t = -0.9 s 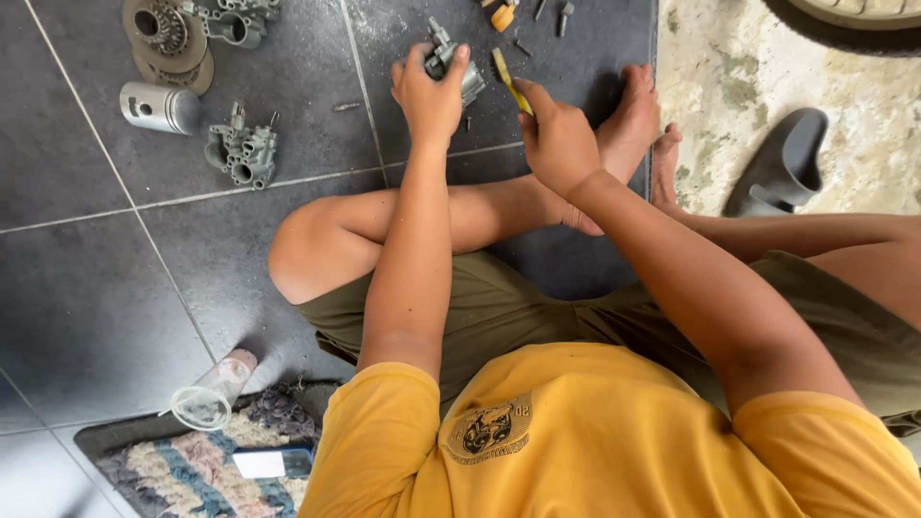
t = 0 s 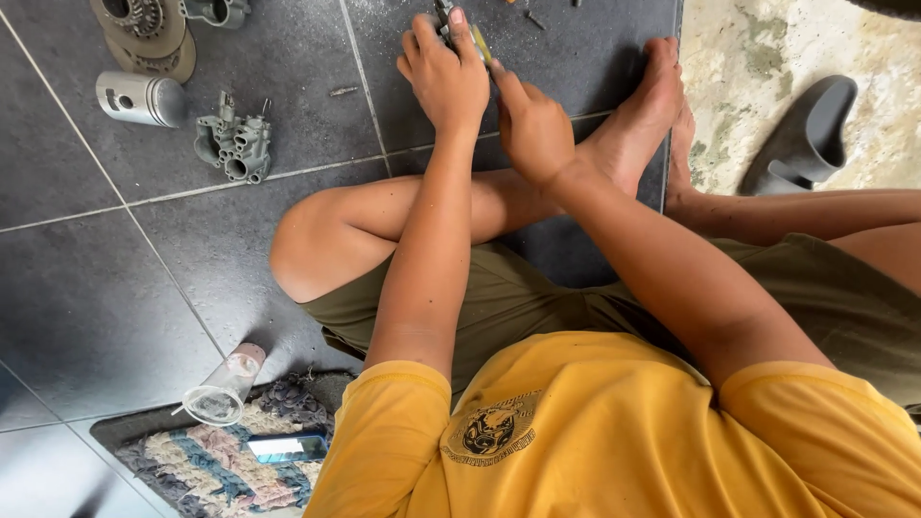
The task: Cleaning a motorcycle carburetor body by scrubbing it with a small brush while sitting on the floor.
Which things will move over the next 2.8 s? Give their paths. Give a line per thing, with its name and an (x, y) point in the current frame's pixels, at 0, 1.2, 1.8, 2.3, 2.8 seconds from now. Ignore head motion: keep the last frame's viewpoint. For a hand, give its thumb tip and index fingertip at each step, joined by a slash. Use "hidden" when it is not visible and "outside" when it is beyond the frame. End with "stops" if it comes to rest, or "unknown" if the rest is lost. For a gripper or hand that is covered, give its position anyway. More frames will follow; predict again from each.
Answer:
small yellow brush: (484, 50) (488, 49) (499, 67) (502, 82) (494, 57)
right hand: (507, 114)/(499, 71) (509, 113)/(501, 70) (516, 117)/(510, 78) (518, 125)/(513, 89) (515, 114)/(508, 76)

